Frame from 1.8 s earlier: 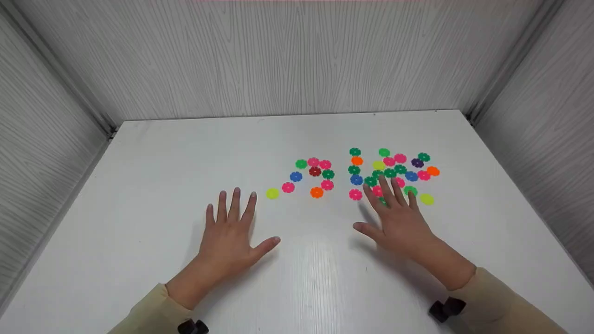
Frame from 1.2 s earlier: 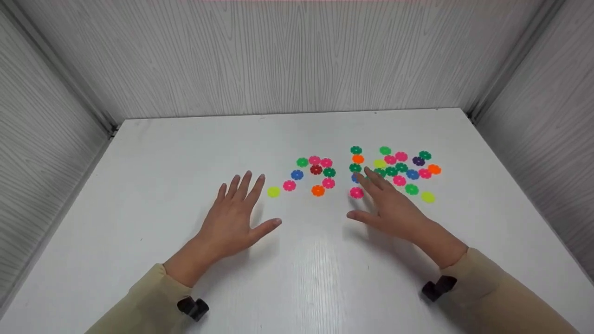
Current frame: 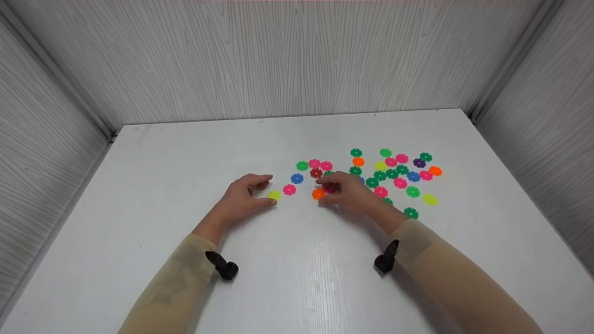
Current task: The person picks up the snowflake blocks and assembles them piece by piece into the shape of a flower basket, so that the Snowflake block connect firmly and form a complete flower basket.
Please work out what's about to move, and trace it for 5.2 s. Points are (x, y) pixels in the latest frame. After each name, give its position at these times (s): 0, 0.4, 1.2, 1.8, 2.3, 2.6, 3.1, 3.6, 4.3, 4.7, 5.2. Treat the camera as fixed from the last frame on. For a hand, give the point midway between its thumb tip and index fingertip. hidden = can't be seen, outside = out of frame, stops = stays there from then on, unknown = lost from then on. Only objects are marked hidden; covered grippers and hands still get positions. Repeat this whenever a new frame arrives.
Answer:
yellow snowflake block: (274, 196) (273, 196) (274, 195) (294, 201) (308, 211) (309, 213) (312, 218) (312, 218) (296, 207) stops
orange snowflake block: (317, 194) (318, 194) (318, 195) (325, 202) (329, 206) (325, 210) (322, 214) (323, 212) (305, 199) stops
pink snowflake block: (329, 187) (329, 187) (329, 187) (329, 187) (329, 187) (329, 187) (329, 187) (329, 187) (330, 188) (330, 197) (323, 207)
left hand: (270, 185) (272, 190) (272, 192) (294, 194) (307, 207) (309, 210) (312, 213) (313, 211) (299, 202) stops
right hand: (315, 188) (313, 191) (313, 192) (322, 198) (325, 202) (321, 207) (320, 210) (321, 206) (325, 186) (324, 193) (320, 203)

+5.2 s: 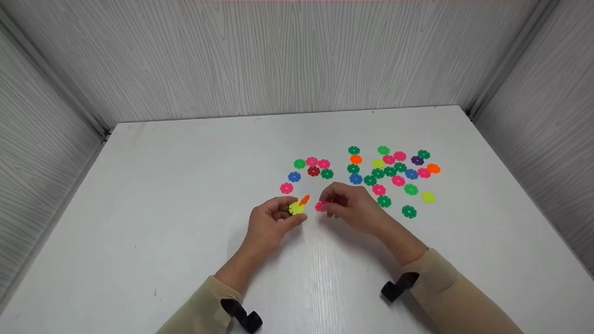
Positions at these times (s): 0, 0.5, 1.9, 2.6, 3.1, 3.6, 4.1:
pink snowflake block: (356, 192) (356, 192) (356, 192) (356, 195) (351, 198) (316, 212) (316, 207)
right hand: (317, 201) (311, 207) (351, 181) (351, 189) (343, 195) (314, 206) (312, 203)

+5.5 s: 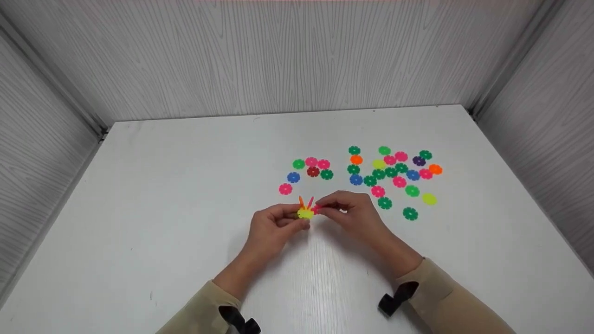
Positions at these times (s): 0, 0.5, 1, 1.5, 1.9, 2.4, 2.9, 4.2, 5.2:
dark green snowflake block: (384, 202) (384, 202) (384, 202) (384, 202) (385, 202) (385, 201) (326, 213) (319, 210) (316, 209)
right hand: (314, 203) (312, 207) (345, 185) (379, 195) (378, 197) (374, 195) (321, 206) (314, 206) (321, 202)

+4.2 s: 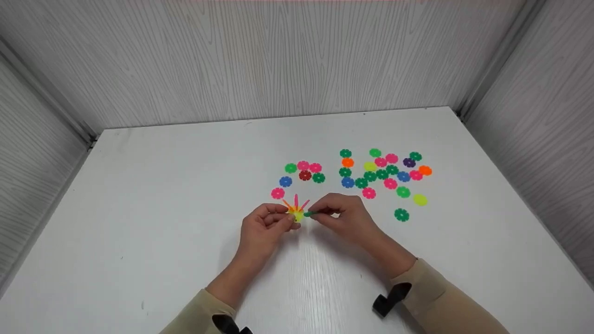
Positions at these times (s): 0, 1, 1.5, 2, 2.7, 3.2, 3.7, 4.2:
orange snowflake block: (289, 206) (286, 208) (276, 203) (277, 204) (279, 203) (278, 211) (290, 216) (292, 218)
pink snowflake block: (296, 201) (294, 202) (284, 200) (284, 198) (286, 199) (283, 203) (289, 209) (291, 212)
pink snowflake block: (304, 204) (302, 205) (291, 199) (292, 199) (294, 201) (292, 199) (295, 203) (298, 206)
dark green snowflake block: (310, 214) (307, 213) (298, 206) (299, 206) (297, 210) (300, 204) (304, 204) (307, 205)
pink snowflake block: (369, 193) (369, 193) (369, 193) (369, 193) (364, 194) (312, 214) stops
left hand: (288, 209) (287, 210) (278, 205) (278, 204) (274, 196) (282, 206) (291, 212) (294, 214)
right hand: (306, 210) (312, 206) (364, 182) (364, 187) (355, 190) (309, 211) stops

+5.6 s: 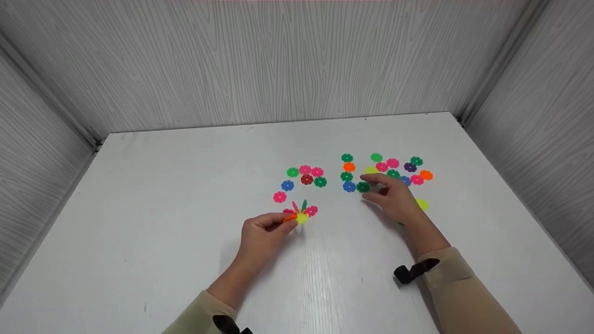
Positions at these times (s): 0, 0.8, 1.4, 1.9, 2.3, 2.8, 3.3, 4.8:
yellow snowflake block: (302, 218) (302, 219) (300, 216) (301, 216) (303, 217) (304, 216) (307, 217) (268, 194)
orange snowflake block: (291, 218) (290, 218) (289, 217) (291, 217) (293, 218) (295, 219) (300, 225) (261, 201)
pink snowflake block: (288, 212) (288, 212) (287, 211) (286, 211) (288, 212) (290, 213) (296, 216) (257, 194)
pink snowflake block: (295, 207) (295, 208) (293, 205) (293, 205) (294, 207) (294, 206) (295, 210) (255, 188)
dark green snowflake block: (303, 205) (304, 206) (302, 204) (302, 203) (303, 205) (303, 204) (303, 204) (261, 180)
pink snowflake block: (311, 211) (312, 211) (310, 209) (310, 207) (311, 208) (312, 205) (312, 205) (271, 181)
dark green snowflake block: (363, 186) (362, 195) (337, 203) (313, 214) (312, 215) (314, 212) (317, 212) (277, 187)
pink snowflake block: (279, 197) (279, 197) (279, 197) (279, 197) (279, 197) (279, 197) (279, 197) (292, 211)
left hand: (293, 214) (292, 215) (291, 213) (293, 213) (294, 215) (296, 216) (293, 215) (252, 192)
right hand: (358, 183) (357, 189) (329, 202) (308, 211) (306, 212) (308, 210) (311, 208) (285, 209)

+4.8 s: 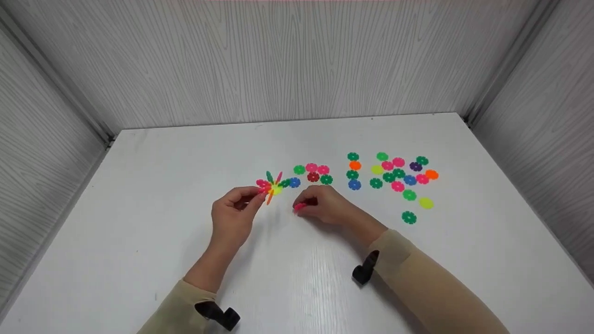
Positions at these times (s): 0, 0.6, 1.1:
yellow snowflake block: (276, 189) (307, 201) (310, 205)
orange snowflake block: (269, 197) (303, 210) (307, 212)
pink snowflake block: (265, 189) (297, 201) (300, 206)
pink snowflake block: (263, 184) (295, 196) (298, 201)
dark green snowflake block: (269, 176) (302, 190) (300, 194)
pink snowflake block: (278, 177) (310, 190) (310, 193)
dark green snowflake block: (285, 183) (317, 195) (317, 195)
pink snowflake block: (299, 207) (323, 201) (321, 200)
left hand: (261, 187) (294, 199) (299, 204)
right hand: (291, 205) (315, 200) (315, 199)

